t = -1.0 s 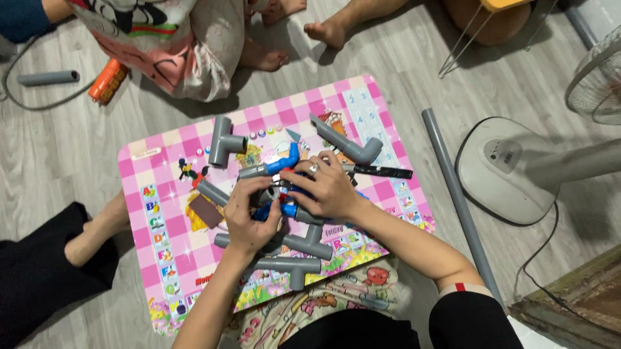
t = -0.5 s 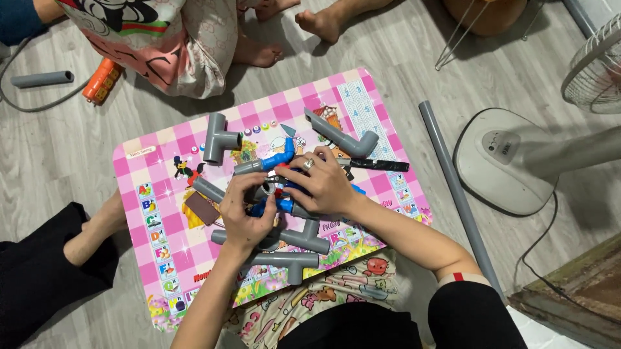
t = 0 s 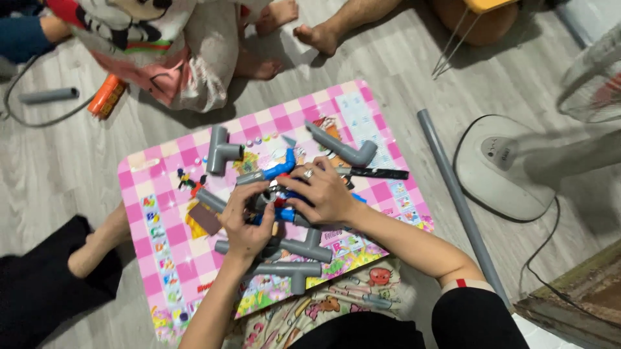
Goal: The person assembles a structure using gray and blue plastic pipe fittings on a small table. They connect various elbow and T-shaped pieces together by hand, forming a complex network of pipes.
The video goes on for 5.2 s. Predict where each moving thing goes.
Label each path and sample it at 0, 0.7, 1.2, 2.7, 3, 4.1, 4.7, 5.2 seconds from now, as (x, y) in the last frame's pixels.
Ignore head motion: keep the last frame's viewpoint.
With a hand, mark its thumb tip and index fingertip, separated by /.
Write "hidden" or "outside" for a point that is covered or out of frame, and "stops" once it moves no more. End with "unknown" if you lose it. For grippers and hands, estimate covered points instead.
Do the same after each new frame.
short gray pipe fitting: (262, 200) (254, 195) (253, 192) (244, 184) (245, 185) (257, 184) stops
small blue-handled cutting pliers: (288, 196) (283, 190) (280, 187) (284, 188) (279, 192) (283, 188) (287, 184) (283, 186)
left hand: (272, 198)/(265, 188) (265, 196)/(251, 181) (264, 194)/(251, 181) (244, 187)/(239, 167) (242, 187)/(243, 165) (258, 188)/(257, 163) (257, 187)/(256, 163) (254, 189)/(255, 170)
right hand: (286, 200)/(275, 178) (280, 194)/(272, 175) (278, 189)/(270, 170) (277, 191)/(274, 163) (274, 196)/(268, 169) (283, 193)/(273, 174) (291, 190)/(284, 174) (278, 194)/(269, 169)

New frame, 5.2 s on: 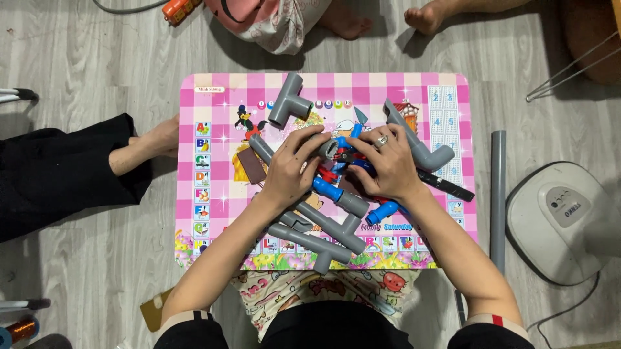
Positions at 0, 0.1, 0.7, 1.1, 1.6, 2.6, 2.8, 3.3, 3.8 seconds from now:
right hand: (347, 167)/(344, 138) (348, 167)/(345, 136) (353, 169)/(348, 149) (355, 170)/(352, 152) (348, 171)/(346, 149) (353, 169)/(351, 154) (346, 170)/(347, 150) (341, 169)/(341, 146) (345, 171)/(343, 152)

